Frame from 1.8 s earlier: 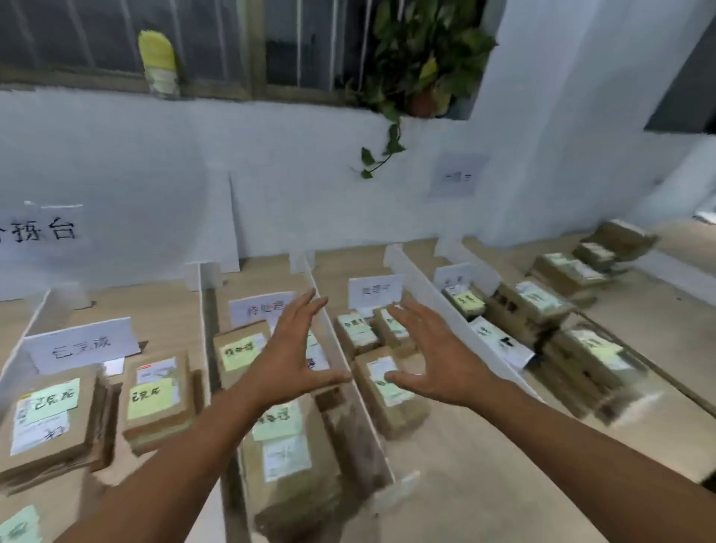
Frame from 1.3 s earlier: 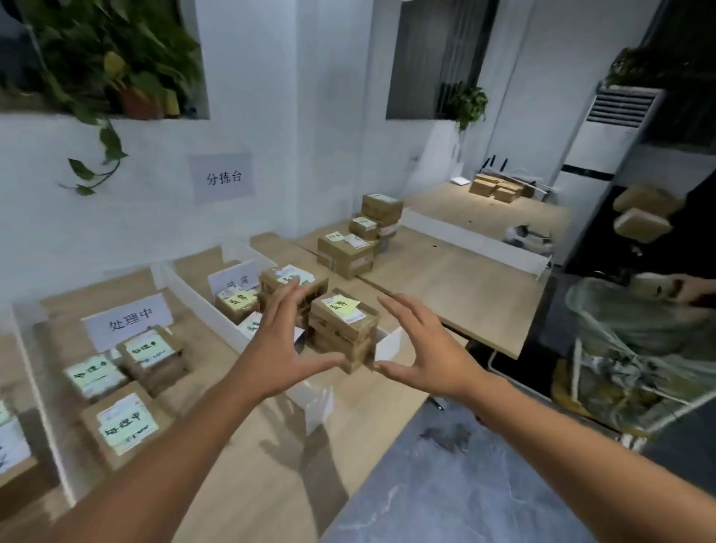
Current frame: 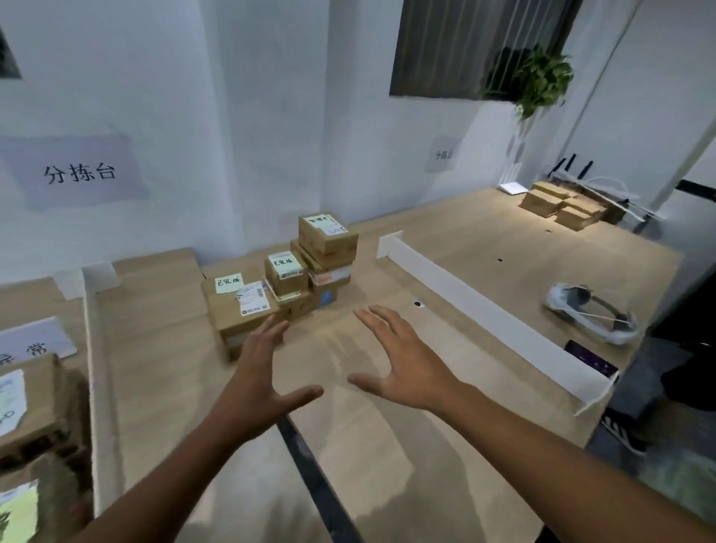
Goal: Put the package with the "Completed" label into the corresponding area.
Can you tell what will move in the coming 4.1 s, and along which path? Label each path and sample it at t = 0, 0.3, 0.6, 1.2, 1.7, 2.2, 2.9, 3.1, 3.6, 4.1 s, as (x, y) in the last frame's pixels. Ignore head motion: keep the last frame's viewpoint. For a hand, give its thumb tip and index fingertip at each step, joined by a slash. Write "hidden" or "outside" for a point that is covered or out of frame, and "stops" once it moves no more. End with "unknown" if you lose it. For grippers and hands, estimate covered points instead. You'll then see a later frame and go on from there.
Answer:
large box with green Completed note: (242, 308) (242, 308) (242, 308) (240, 309) (213, 302) outside hidden hidden hidden hidden
left hand: (321, 393)/(289, 318) (280, 352)/(245, 307) (250, 330)/(215, 301) (245, 339)/(215, 310) (222, 366)/(170, 317) outside unknown
right hand: (348, 375)/(358, 304) (313, 333)/(313, 281) (276, 322)/(277, 282) (262, 327)/(257, 299) (254, 349)/(243, 288) outside/(44, 478) unknown

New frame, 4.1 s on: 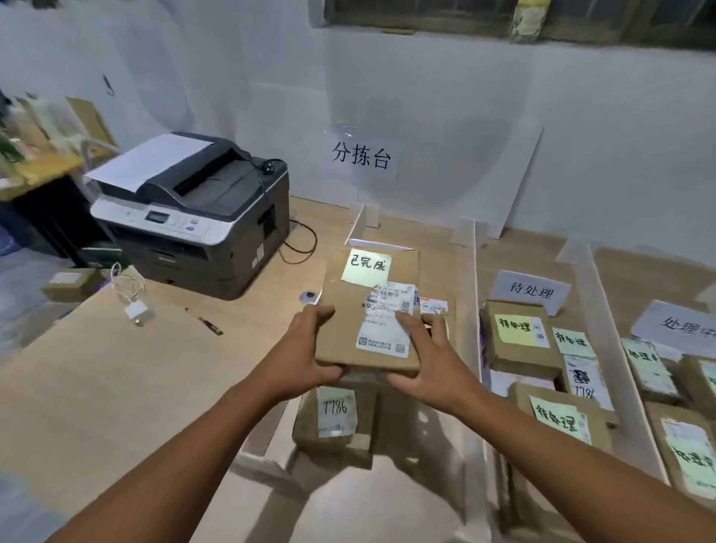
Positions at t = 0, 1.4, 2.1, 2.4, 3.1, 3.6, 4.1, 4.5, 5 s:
large box with green Completed note: (370, 310) (366, 269) stops
left hand: (345, 372)/(333, 308) (510, 433)/(531, 292) unknown
right hand: (385, 377)/(396, 312) (591, 405)/(647, 338) unknown

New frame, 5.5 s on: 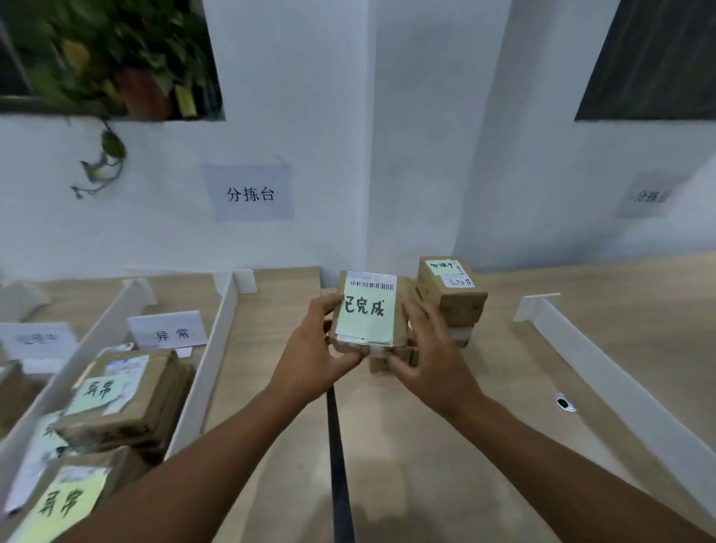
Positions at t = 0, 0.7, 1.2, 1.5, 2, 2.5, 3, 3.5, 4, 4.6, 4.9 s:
small box with green Completed note: (368, 311) outside hidden hidden outside outside outside outside stops
left hand: (368, 352)/(348, 298) outside unknown
right hand: (387, 354)/(403, 299) outside unknown

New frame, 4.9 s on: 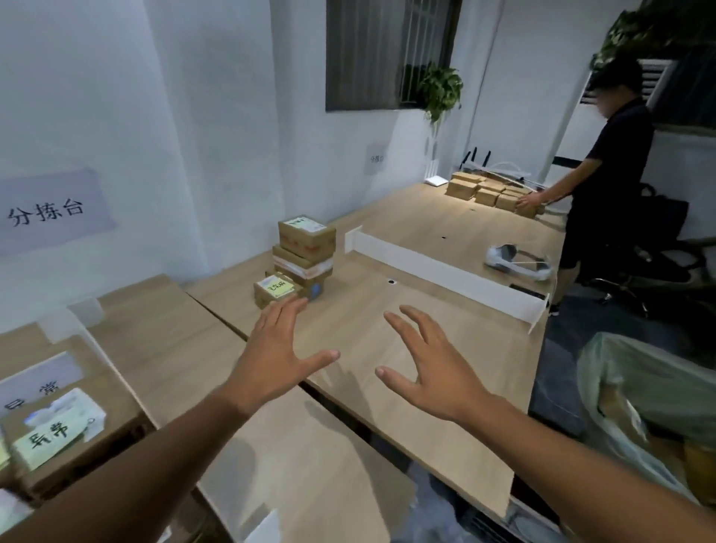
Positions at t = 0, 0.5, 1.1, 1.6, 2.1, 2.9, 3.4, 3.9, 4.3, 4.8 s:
small box with yellow Completed note: (276, 292) (276, 292) (276, 292) (285, 292) (273, 262) hidden hidden hidden hidden hidden
left hand: (338, 349)/(306, 296) (335, 298)/(296, 276) (291, 302)/(266, 286) (304, 306)/(275, 288) (292, 296)/(264, 266) unknown
right hand: (379, 364)/(389, 309) (360, 290)/(354, 262) (297, 301)/(290, 282) (302, 307)/(295, 292) (308, 290)/(292, 252) unknown

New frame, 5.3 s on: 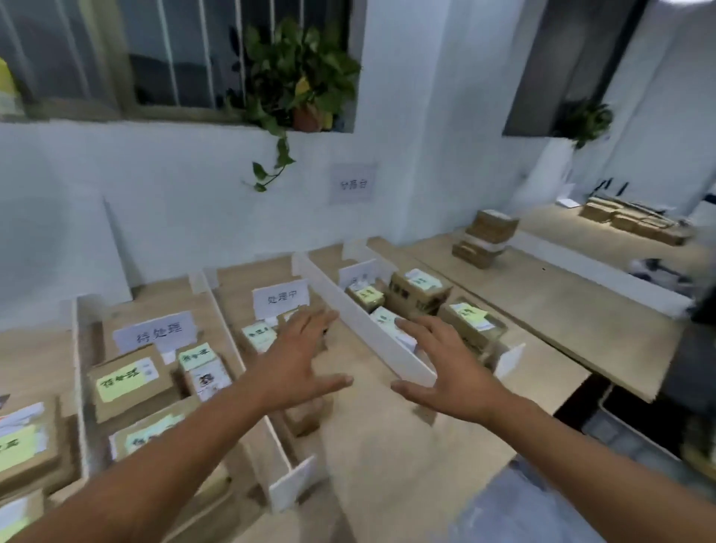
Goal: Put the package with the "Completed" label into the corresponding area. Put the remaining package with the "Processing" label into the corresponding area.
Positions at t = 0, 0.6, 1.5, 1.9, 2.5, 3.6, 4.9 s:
tall box with green Processing note and handwritten label: (494, 225) (494, 225) (494, 225) (494, 225) (493, 224) (574, 228) (471, 373)
left hand: (352, 377)/(335, 309) (620, 329)/(591, 277) (598, 252)/(576, 232) (577, 244)/(556, 229) (517, 228)/(503, 213) (630, 248)/(629, 220) (548, 411)/(531, 370)
right hand: (392, 384)/(397, 317) (672, 336)/(666, 300) (627, 257)/(623, 241) (603, 244)/(596, 231) (515, 223)/(510, 212) (637, 248)/(622, 213) (577, 400)/(522, 347)

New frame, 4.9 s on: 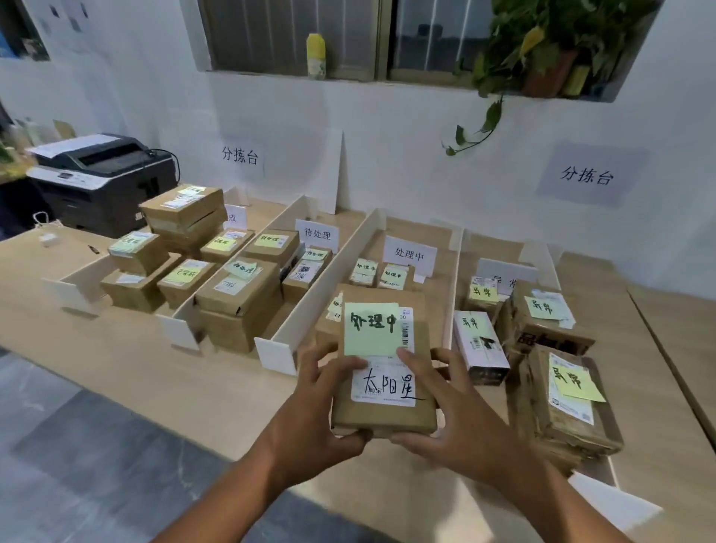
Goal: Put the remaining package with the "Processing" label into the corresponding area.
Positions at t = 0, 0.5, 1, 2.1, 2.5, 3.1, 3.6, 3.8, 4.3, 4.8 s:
tall box with green Processing note and handwritten label: (383, 358) (393, 302) (386, 302) hidden hidden hidden hidden hidden hidden outside
left hand: (374, 433)/(367, 361) (380, 353)/(384, 310) (377, 344)/(378, 317) outside outside outside outside outside outside outside
right hand: (393, 444)/(402, 347) (391, 351)/(404, 309) (382, 343)/(396, 314) outside outside outside outside outside outside outside

